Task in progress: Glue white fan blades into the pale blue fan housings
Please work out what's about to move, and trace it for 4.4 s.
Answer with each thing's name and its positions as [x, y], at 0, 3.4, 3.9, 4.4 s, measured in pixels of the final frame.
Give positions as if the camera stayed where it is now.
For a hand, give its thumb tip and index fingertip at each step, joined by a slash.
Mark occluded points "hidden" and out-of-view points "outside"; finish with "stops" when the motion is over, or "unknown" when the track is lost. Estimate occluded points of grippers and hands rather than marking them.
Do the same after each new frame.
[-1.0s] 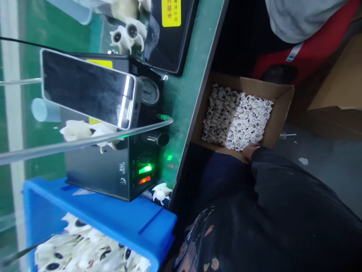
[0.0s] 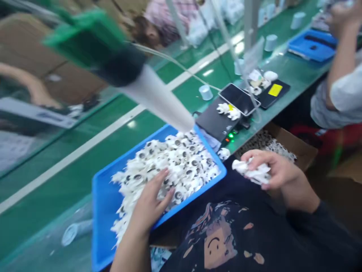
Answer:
handful of white fan blades: hidden hidden [273, 155] [156, 176]
right hand: [260, 192]/[245, 172] [255, 171]/[258, 171] [265, 152]/[265, 149] [164, 192]/[147, 172]

